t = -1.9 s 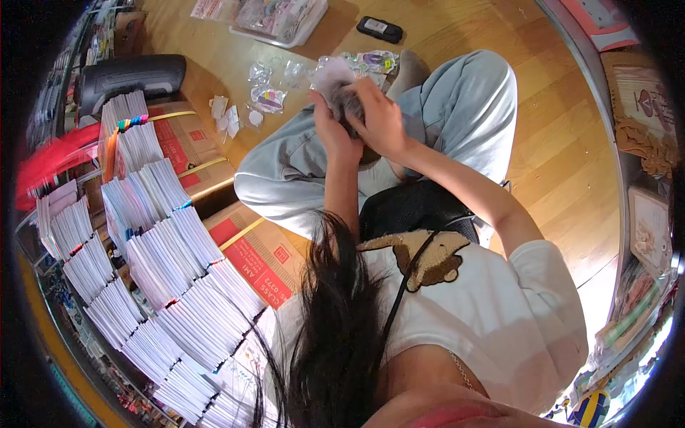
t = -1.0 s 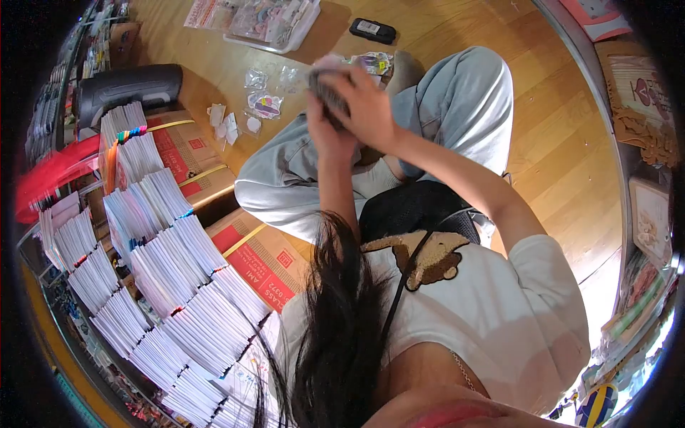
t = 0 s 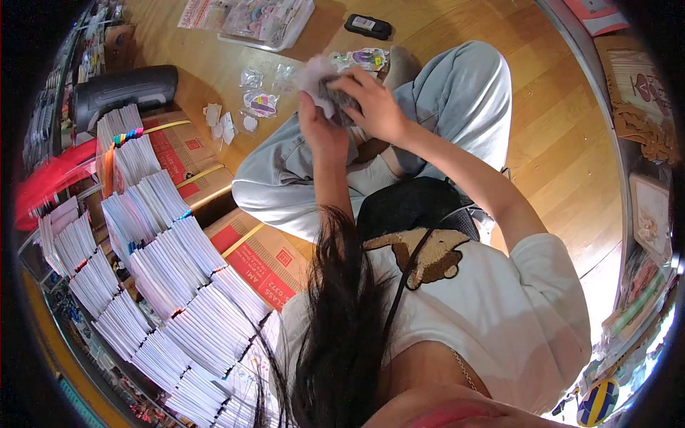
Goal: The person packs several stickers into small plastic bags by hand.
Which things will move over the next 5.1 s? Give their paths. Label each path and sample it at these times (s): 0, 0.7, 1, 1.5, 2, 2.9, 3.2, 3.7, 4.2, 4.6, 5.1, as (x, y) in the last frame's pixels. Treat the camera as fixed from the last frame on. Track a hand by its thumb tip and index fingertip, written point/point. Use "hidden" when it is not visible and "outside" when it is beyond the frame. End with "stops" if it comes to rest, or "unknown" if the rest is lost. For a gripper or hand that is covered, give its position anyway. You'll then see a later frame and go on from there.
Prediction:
gray fuzzy cloth: (340, 98) (371, 82) (398, 108) (352, 82) (339, 79) (340, 75) (331, 60) (323, 73) (387, 38) (389, 51) (384, 50)
lilac patterned sticker packet: (317, 79) (344, 76) (353, 89) (349, 96) (337, 92) hidden hidden hidden (349, 92) (342, 68) (342, 68)
left hand: (299, 93)/(314, 74) (301, 85)/(341, 72) (323, 87)/(331, 81) (328, 83)/(342, 75) (317, 86)/(334, 68) (317, 84)/(336, 72) (317, 89)/(342, 90) (305, 92)/(330, 78) (325, 94)/(337, 89) (323, 70)/(302, 66) (270, 91)/(245, 100)
right hand: (344, 105)/(331, 86) (363, 102)/(370, 69) (380, 78)/(375, 78) (350, 90)/(354, 71) (340, 90)/(335, 67) (340, 97)/(345, 67) (327, 71)/(331, 46) (322, 92)/(317, 61) (377, 33)/(397, 40) (381, 40)/(392, 49) (375, 41)/(389, 48)

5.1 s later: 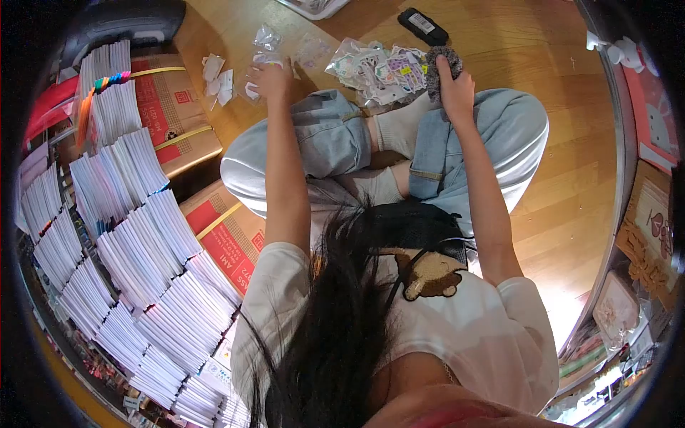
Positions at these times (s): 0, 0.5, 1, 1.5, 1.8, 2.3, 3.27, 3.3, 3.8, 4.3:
gray fuzzy cloth: (441, 67) (439, 71) (435, 82) (445, 105) (456, 100) (403, 96) (414, 84) (405, 92) (407, 73) (409, 62)
pink sticker packet with purple stripe: (263, 73) (265, 73) (337, 121) (403, 124) (391, 120) (394, 128) (404, 112) (394, 116) (393, 114) (392, 124)
left hand: (288, 59)/(256, 62) (282, 66)/(259, 68) (352, 131)/(325, 69) (381, 125)/(364, 81) (349, 108)/(377, 92) (365, 114)/(399, 84) (366, 116)/(403, 80) (359, 114)/(400, 79) (373, 122)/(389, 90) (353, 117)/(385, 80)
right hand: (438, 57)/(445, 66) (438, 59)/(443, 66) (435, 67)/(428, 71) (428, 96)/(424, 83) (460, 101)/(449, 82) (401, 112)/(406, 88) (407, 98)/(404, 83) (400, 107)/(403, 84) (397, 87)/(397, 67) (399, 73)/(393, 74)

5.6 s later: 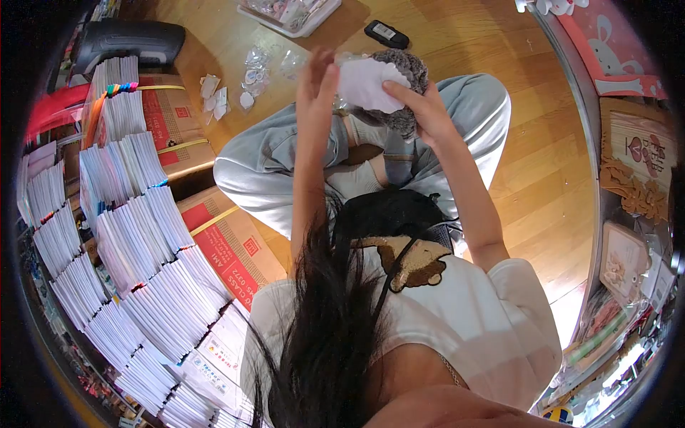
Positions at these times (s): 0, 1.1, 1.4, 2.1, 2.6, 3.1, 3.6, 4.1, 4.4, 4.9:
gray fuzzy cloth: (407, 83) (350, 64) (366, 58) (331, 58) (392, 70) (385, 82) (388, 82) (385, 56) (316, 75) (339, 78)
pink sticker packet with purple stripe: (369, 83) (354, 80) (350, 79) (311, 88) (339, 75) (347, 77) stops
clear packet with small round sticker: (246, 100) (246, 100) (246, 100) (246, 100) (246, 100) (246, 100) (245, 98) (291, 76) (303, 84) (316, 83)
left hand: (327, 63)/(325, 51) (332, 79)/(361, 67) (339, 87)/(359, 77) (305, 82)/(330, 76) (346, 76)/(324, 55) (261, 96)/(239, 76) (259, 98)/(247, 89) (274, 78)/(293, 72) (304, 85)/(328, 71) (315, 89)/(345, 76)
right hand: (387, 83)/(385, 71) (349, 73)/(350, 47) (369, 52)/(358, 59) (327, 58)/(326, 60) (388, 54)/(398, 64) (379, 69)/(393, 75) (382, 71)/(397, 71) (396, 38)/(391, 43) (313, 87)/(307, 62) (335, 83)/(344, 70)

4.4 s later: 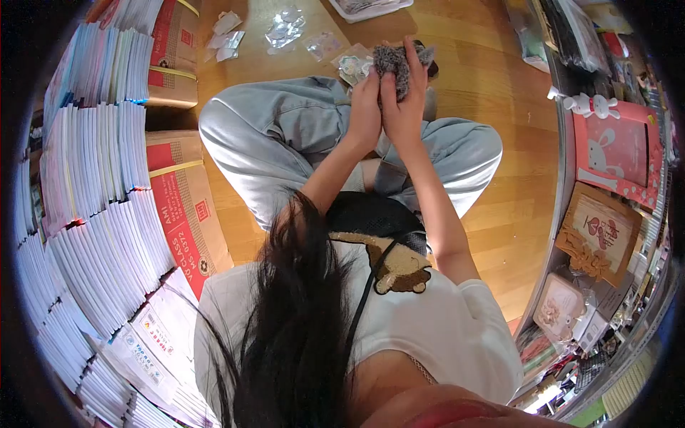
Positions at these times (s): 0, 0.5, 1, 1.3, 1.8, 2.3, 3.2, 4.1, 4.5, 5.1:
gray fuzzy cloth: (394, 66) (399, 79) (420, 66) (438, 55) (426, 48) (419, 64) (409, 95) (416, 94) (424, 83) (420, 76)
clear packet with small round sticker: (372, 66) (381, 72) hidden hidden hidden hidden (414, 75) hidden hidden hidden
left hand: (373, 68)/(394, 67) (380, 77)/(401, 79) (409, 83)/(414, 75) (424, 93)/(418, 76) (413, 74)/(415, 68) (420, 89)/(414, 86) (412, 106)/(415, 46) (409, 92)/(420, 68) (426, 95)/(451, 69) (434, 91)/(437, 68)
right hand: (385, 76)/(392, 50) (398, 82)/(402, 73) (409, 73)/(413, 63) (438, 62)/(432, 51) (425, 56)/(415, 53) (422, 71)/(421, 64) (426, 78)/(407, 67) (422, 83)/(408, 71) (420, 86)/(401, 71) (427, 93)/(404, 78)

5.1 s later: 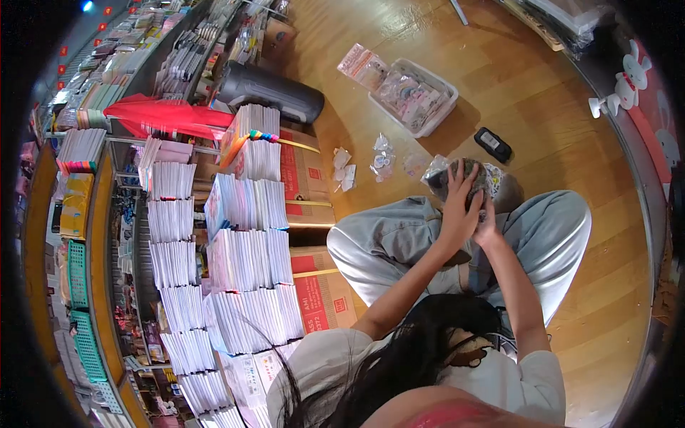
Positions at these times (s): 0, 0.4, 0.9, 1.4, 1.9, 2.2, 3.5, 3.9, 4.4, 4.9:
gray fuzzy cloth: (458, 182) (459, 180) (437, 163) (464, 175) (462, 186) (454, 177) (352, 178) (358, 194) (372, 213) (411, 199)
clear packet with brown sticker: (341, 158) (341, 158) (341, 158) (341, 158) (341, 158) (341, 158) (341, 158) (344, 176) (388, 184) (445, 192)
left hand: (476, 190)/(471, 165) (460, 171)/(454, 156) (434, 153)/(433, 147) (465, 161)/(463, 154) (467, 173)/(463, 166) (454, 162)/(451, 163) (353, 163)/(346, 163) (363, 182)/(359, 177) (371, 186)/(375, 186) (403, 177)/(404, 173)
right hand: (484, 189)/(464, 181) (473, 182)/(456, 173) (473, 175)/(458, 163) (475, 181)/(462, 173) (474, 187)/(462, 178) (467, 187)/(456, 181) (470, 187)/(468, 181) (471, 188)/(467, 186) (452, 190)/(449, 182) (460, 183)/(446, 178)

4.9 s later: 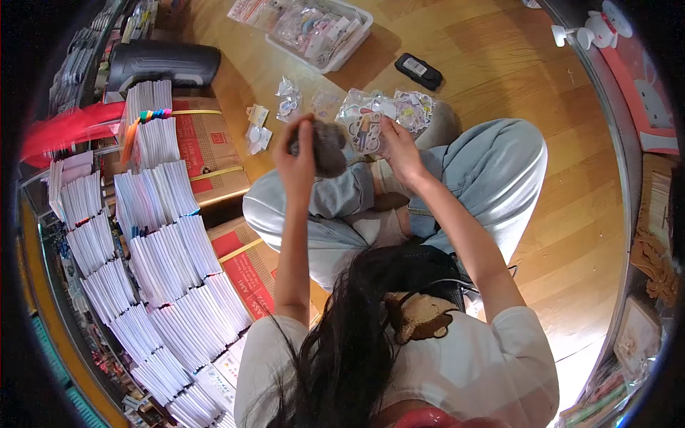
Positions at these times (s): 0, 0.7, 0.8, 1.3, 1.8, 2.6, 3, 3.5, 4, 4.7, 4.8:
gray fuzzy cloth: (323, 148) (372, 128) (375, 126) (337, 123) (347, 113) (369, 120) (386, 133) (382, 131) (373, 124) (282, 148) (271, 161)
clear packet with brown sticker: (366, 131) (394, 132) (391, 131) (378, 128) (365, 153) (382, 149) hidden hidden hidden (377, 124) (372, 122)
left hand: (308, 122)/(311, 117) (392, 132)/(377, 109) (389, 121)/(380, 100) (338, 105)/(330, 97) (349, 97)/(342, 92) (364, 98)/(357, 83) (388, 118)/(380, 99) (383, 112)/(369, 97) (379, 107)/(364, 100) (270, 128)/(266, 134) (262, 138)/(259, 142)
right hand: (384, 118)/(365, 114) (401, 121)/(378, 121) (402, 118)/(375, 116) (390, 119)/(377, 115) (374, 132)/(364, 130) (386, 126)/(370, 119) (408, 113)/(378, 109) (407, 116)/(378, 115) (396, 119)/(376, 114) (372, 142)/(374, 118) (374, 141)/(373, 115)

